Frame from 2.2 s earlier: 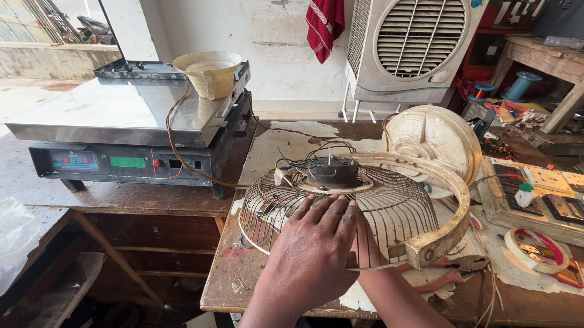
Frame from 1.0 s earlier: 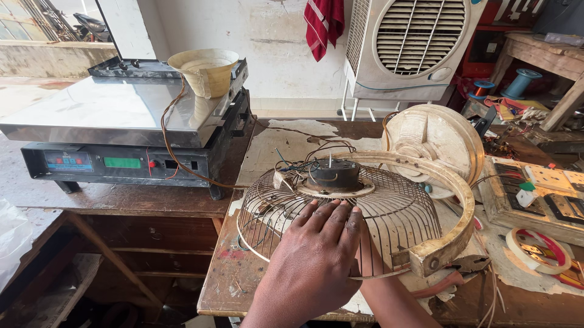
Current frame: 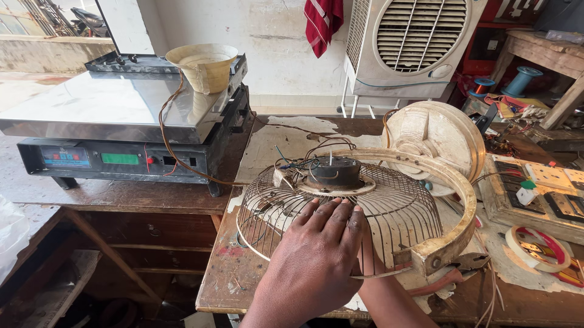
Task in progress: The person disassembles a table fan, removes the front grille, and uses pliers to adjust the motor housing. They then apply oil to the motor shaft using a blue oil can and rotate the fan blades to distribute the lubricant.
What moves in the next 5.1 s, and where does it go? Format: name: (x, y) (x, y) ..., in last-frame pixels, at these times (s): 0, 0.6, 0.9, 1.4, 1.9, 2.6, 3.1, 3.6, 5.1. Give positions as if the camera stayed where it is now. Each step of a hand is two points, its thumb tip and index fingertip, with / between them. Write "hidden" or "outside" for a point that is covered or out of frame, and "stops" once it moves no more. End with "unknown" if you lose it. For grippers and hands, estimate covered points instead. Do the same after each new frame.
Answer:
table fan with wire grille: (338, 189) (339, 191) (340, 191) (335, 192) (340, 189) (346, 202) (334, 197) stops
red-handled pliers: (454, 272) (454, 272) (454, 272) (454, 272) (454, 272) (457, 275) (473, 300) (581, 210) (370, 168)
left hand: (354, 262)/(354, 207) (353, 262)/(354, 207) (358, 261)/(357, 207) (353, 266)/(352, 211) (348, 259)/(350, 206) (347, 277)/(350, 214) (350, 278)/(350, 213) (343, 265)/(349, 212) (342, 259)/(349, 219)
right hand: (347, 221)/(331, 210) (350, 224)/(336, 213) (341, 227)/(330, 214) (323, 224)/(309, 221) (327, 241)/(323, 245) (409, 282)/(423, 260) (454, 276)/(462, 270) (523, 223)/(552, 214) (384, 173)/(383, 164)

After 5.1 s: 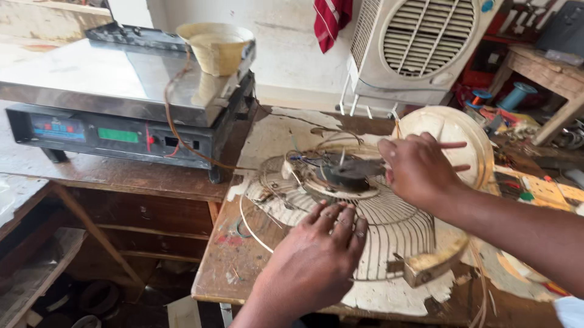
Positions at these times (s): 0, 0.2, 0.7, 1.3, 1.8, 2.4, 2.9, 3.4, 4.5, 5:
table fan with wire grille: (342, 193) (343, 192) (347, 219) (335, 213) (340, 207) (362, 193) (342, 181) (343, 183) (342, 185) (366, 191)
red-handled pliers: (388, 165) (444, 130) (442, 202) (391, 191) (467, 148) (456, 273) (458, 260) stops
left hand: (350, 257)/(359, 216) (335, 266)/(360, 225) (336, 300)/(362, 265) (335, 303)/(349, 271) (341, 297)/(349, 268) (350, 256)/(367, 236) (353, 254)/(370, 229) (356, 260)/(369, 235) (354, 261)/(367, 242) (362, 257)/(369, 240)
right hand: (392, 172)/(393, 162) (442, 144)/(449, 125) (409, 214)/(408, 196) (377, 194)/(387, 199) (453, 169)/(454, 144) (468, 288)/(450, 263) (349, 214)/(340, 210) (346, 214)/(338, 214) (330, 220)/(325, 222) outside

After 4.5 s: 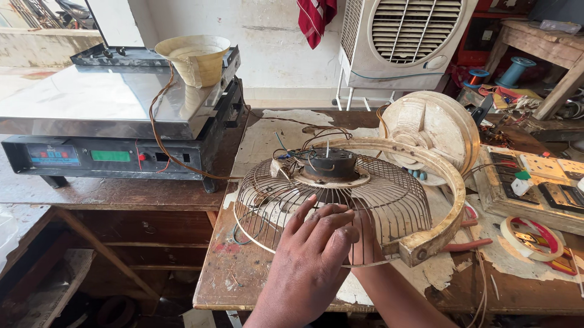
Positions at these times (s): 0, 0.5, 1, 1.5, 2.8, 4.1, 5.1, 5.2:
table fan with wire grille: (332, 180) (348, 184) (365, 196) (354, 192) (359, 174) (348, 171) (339, 185) (340, 187)
blue spool of copper wire with dark top: hidden hidden hidden hidden hidden outside (337, 228) (337, 228)
left hand: (344, 253)/(352, 234) (350, 249)/(354, 232) (359, 256)/(363, 221) (352, 246)/(350, 215) (332, 228)/(336, 192) (333, 233)/(343, 190) (327, 248)/(339, 212) (327, 249)/(339, 212)
right hand: (328, 216)/(323, 218) outside outside (398, 323)/(399, 309) (486, 308)/(502, 296) outside/(560, 292) (350, 222)/(354, 218) (350, 224)/(355, 218)

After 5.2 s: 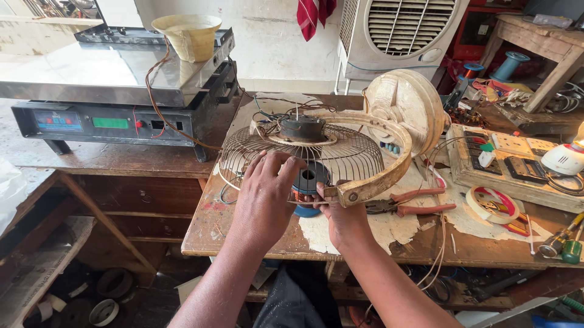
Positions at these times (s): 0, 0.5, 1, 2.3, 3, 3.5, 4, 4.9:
table fan with wire grille: (304, 144) (303, 147) (306, 152) (317, 152) (326, 150) (318, 149) (303, 151) (303, 151)
blue spool of copper wire with dark top: (308, 188) (321, 221) (322, 232) (312, 221) stops
blue oil can: outside outside outside outside outside outside (577, 183) (346, 133)
left hand: (293, 197)/(301, 163) (294, 202)/(300, 164) (291, 202)/(299, 168) (287, 210)/(300, 162) (284, 214)/(296, 163) (287, 213)/(299, 161) (373, 148)/(357, 65) (359, 156)/(321, 121)
right hand: (319, 186)/(325, 182) (348, 213)/(360, 212) (350, 223)/(366, 221) (518, 223)/(529, 214) outside unknown

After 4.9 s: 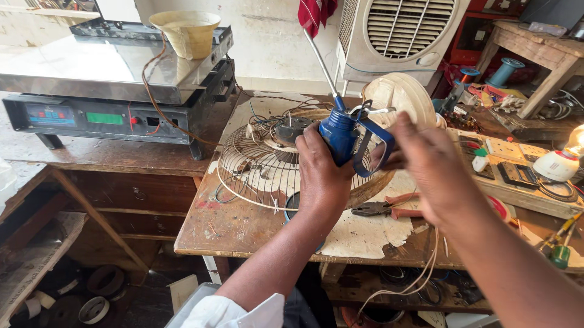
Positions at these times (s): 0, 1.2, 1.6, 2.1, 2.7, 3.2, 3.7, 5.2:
table fan with wire grille: (290, 149) (302, 151) stops
blue oil can: (340, 137) (402, 145) (382, 135) (396, 134) (384, 136) stops
left hand: (356, 158)/(319, 123) (302, 151)/(279, 121) stops
right hand: (396, 119)/(381, 143) (432, 82)/(436, 96) (411, 76)/(421, 92) (402, 75)/(419, 100) (384, 82)/(391, 103) (382, 83)/(391, 104) (388, 83)/(395, 106) (388, 78)/(399, 103)

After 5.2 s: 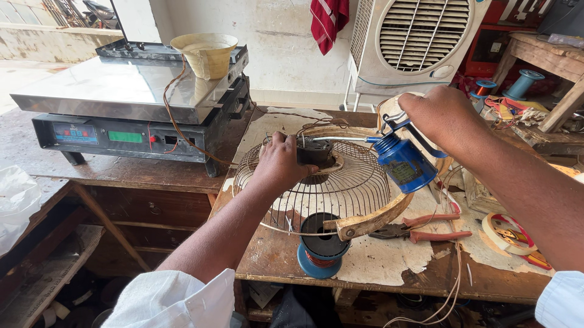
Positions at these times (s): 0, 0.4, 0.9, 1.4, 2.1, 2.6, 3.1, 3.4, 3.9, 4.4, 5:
blue oil can: (405, 162) (407, 162) (407, 161) (404, 162) (404, 160) (402, 160) (400, 162) (401, 162) (405, 161) (380, 163) (356, 178)
left hand: (316, 173)/(290, 142) (316, 173)/(290, 141) (316, 172)/(291, 142) (316, 173)/(290, 142) (316, 173)/(291, 142) (316, 172)/(291, 142) (317, 172)/(292, 142) (317, 173)/(292, 141) (317, 171)/(292, 140) (321, 168)/(295, 128) (307, 237)/(312, 183)
right hand: (405, 96)/(416, 121) (409, 98)/(420, 123) (410, 98)/(420, 121) (407, 100)/(414, 123) (407, 98)/(415, 124) (405, 98)/(414, 119) (400, 102)/(412, 125) (403, 102)/(414, 124) (407, 103)/(418, 124) (415, 102)/(427, 127) (407, 139)/(399, 155)

